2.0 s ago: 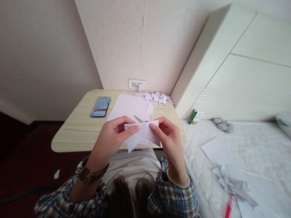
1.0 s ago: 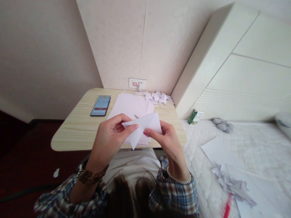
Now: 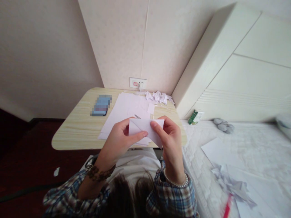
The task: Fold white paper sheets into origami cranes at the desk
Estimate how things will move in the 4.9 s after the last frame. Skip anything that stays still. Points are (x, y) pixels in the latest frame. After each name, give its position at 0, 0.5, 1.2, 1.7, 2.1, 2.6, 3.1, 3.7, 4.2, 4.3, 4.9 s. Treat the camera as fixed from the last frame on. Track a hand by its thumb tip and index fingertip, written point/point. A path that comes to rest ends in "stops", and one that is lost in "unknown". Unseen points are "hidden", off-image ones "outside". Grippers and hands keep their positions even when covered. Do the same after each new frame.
creased white paper square: (145, 128) (158, 121) (147, 124) (147, 125) (146, 125) (138, 126) (138, 128) (136, 125) (133, 129) (133, 129) (136, 125)
left hand: (150, 131)/(144, 126) (145, 132)/(139, 129) (136, 120)/(134, 118) (139, 122)/(139, 116) (138, 122)/(138, 119) (131, 120)/(126, 129) (143, 127)/(138, 121) (140, 122)/(135, 117) (137, 119)/(132, 113) (136, 118)/(132, 112) (134, 118)/(129, 106)
right hand: (152, 121)/(154, 128) (170, 118)/(171, 126) (157, 119)/(159, 124) (155, 120)/(157, 124) (153, 120)/(154, 124) (146, 126)/(147, 121) (148, 125)/(150, 126) (149, 124)/(153, 112) (149, 123)/(149, 113) (148, 124)/(148, 112) (147, 130)/(145, 112)

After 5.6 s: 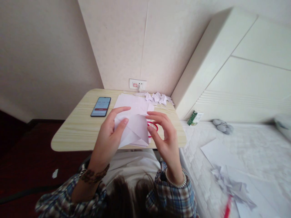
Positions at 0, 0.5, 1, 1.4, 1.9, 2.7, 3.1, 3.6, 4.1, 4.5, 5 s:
creased white paper square: (133, 127) (134, 130) (137, 132) (138, 130) (140, 128) (142, 129) (138, 126) (139, 128) (148, 122) (144, 124) (140, 125)
right hand: (148, 126)/(145, 119) (148, 130)/(140, 133) (151, 132)/(142, 134) (152, 132)/(144, 132) (157, 127)/(150, 125) (157, 122)/(159, 125) (150, 125)/(159, 114) (142, 126)/(142, 124) (154, 119)/(154, 119) (155, 120)/(156, 125) (152, 126)/(152, 120)

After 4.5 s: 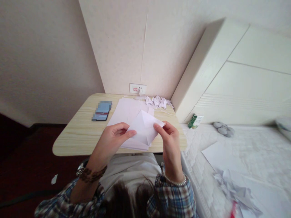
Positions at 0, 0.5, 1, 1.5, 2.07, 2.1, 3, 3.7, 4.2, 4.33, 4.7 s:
creased white paper square: (144, 128) (140, 129) (135, 129) (134, 132) (132, 126) (132, 126) (132, 131) (133, 131) (135, 134) stops
left hand: (139, 132)/(135, 135) (135, 131)/(134, 131) (128, 119)/(136, 119) (134, 132)/(132, 119) (127, 121)/(130, 116) (127, 120)/(130, 118) (131, 127)/(130, 120) (130, 126)/(134, 122) (130, 127)/(134, 119) (132, 127)/(131, 112) (132, 126)/(131, 114)
right hand: (155, 124)/(156, 129) (152, 130)/(152, 125) (147, 130)/(142, 132) (146, 129)/(142, 126) (140, 139)/(139, 124) (140, 140)/(139, 125) (140, 147)/(138, 126) (142, 145)/(140, 126) (144, 144)/(143, 125) (143, 143)/(141, 129) (147, 142)/(142, 137)

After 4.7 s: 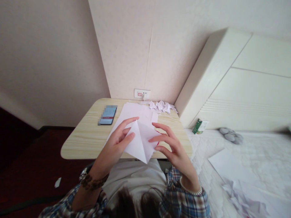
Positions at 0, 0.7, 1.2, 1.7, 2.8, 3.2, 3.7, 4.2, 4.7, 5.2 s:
creased white paper square: (142, 140) (144, 144) (147, 146) (147, 149) (137, 128) (137, 122) (138, 121) (137, 122) (140, 131) (150, 130)
left hand: (139, 132)/(138, 119) (142, 135)/(143, 124) (156, 156)/(152, 127) (147, 140)/(150, 130) (137, 123)/(135, 126) (139, 122)/(138, 122) (137, 121)/(138, 121) (138, 122)/(137, 121) (139, 132)/(135, 127) (127, 128)/(122, 124)
right hand: (154, 148)/(149, 142) (154, 140)/(151, 142) (152, 137)/(153, 140) (152, 136)/(155, 134) (142, 121)/(141, 122) (141, 118)/(142, 121) (140, 119)/(141, 122) (142, 120)/(145, 126) (148, 130)/(152, 136) (159, 129)/(162, 137)

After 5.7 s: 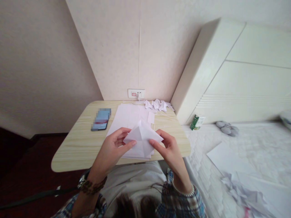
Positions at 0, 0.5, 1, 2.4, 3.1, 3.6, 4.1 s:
creased white paper square: (142, 139) (140, 140) (139, 143) (145, 133) (140, 139) (141, 140) (140, 143)
left hand: (138, 140)/(134, 135) (142, 141)/(137, 137) (139, 142)/(134, 138) (137, 137)/(134, 129) (137, 142)/(134, 119) (132, 136)/(138, 136) (138, 136)/(138, 138)
right hand: (148, 139)/(151, 144) (144, 141)/(146, 142) (158, 137)/(160, 140) (157, 132)/(157, 133) (153, 134)/(156, 129) (155, 135)/(151, 133) (148, 140)/(146, 138)

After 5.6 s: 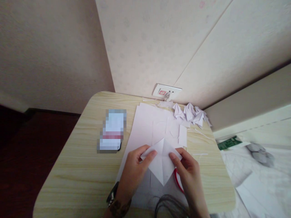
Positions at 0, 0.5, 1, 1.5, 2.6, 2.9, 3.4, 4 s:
creased white paper square: (162, 160) (170, 182) outside outside hidden hidden hidden hidden
left hand: (157, 150)/(157, 158) (160, 175)/(161, 171) outside unknown
right hand: (169, 153)/(168, 158) (184, 178)/(179, 179) outside outside unknown

